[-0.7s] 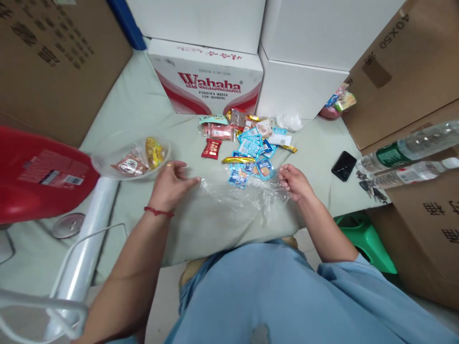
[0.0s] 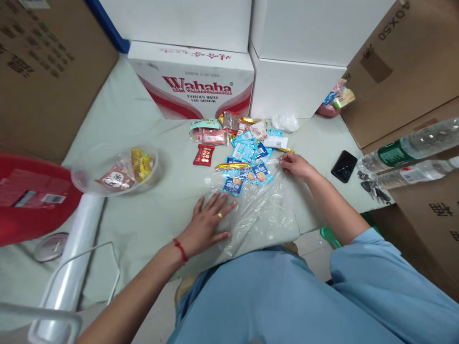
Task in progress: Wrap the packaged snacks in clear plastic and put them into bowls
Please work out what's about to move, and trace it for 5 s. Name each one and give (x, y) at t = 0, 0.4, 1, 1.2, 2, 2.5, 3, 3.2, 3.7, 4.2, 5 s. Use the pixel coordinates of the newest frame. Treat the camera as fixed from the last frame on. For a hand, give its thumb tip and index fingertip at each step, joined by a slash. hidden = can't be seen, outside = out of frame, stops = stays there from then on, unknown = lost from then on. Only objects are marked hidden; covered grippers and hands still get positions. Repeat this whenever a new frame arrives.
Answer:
clear plastic wrap sheet: (255, 212) (245, 219) (246, 225) (246, 225) (246, 225) (246, 225) (246, 225) (246, 225) (246, 225) (246, 225) (241, 218)
pink snack packet: (214, 139) (214, 139) (210, 136) (208, 139) (249, 207) (252, 206) (252, 206) (252, 206) hidden hidden hidden
pink snack packet: hidden hidden hidden hidden (202, 132) (199, 131) (244, 166) (259, 188) (246, 211) (255, 214) (242, 207)
left hand: (228, 230)/(235, 204) (229, 211)/(235, 194) (227, 216)/(230, 198) (227, 217)/(229, 198) (221, 220)/(225, 201) stops
right hand: (281, 161)/(283, 159) (265, 220)/(256, 206) (221, 142)/(216, 135) (215, 138)/(213, 137) (257, 210)/(250, 204) (208, 137)/(206, 131) (251, 163)/(251, 173) (266, 196)/(259, 190) (253, 221)/(240, 205) (259, 218)/(247, 203) (247, 216)/(238, 200)

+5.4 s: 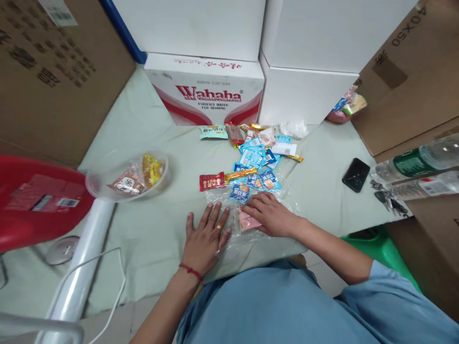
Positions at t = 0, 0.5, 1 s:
left hand: (227, 227)/(231, 208) (209, 253)/(228, 229) (220, 246)/(227, 248)
right hand: (253, 227)/(241, 208) (284, 244)/(273, 210) (284, 249)/(279, 245)

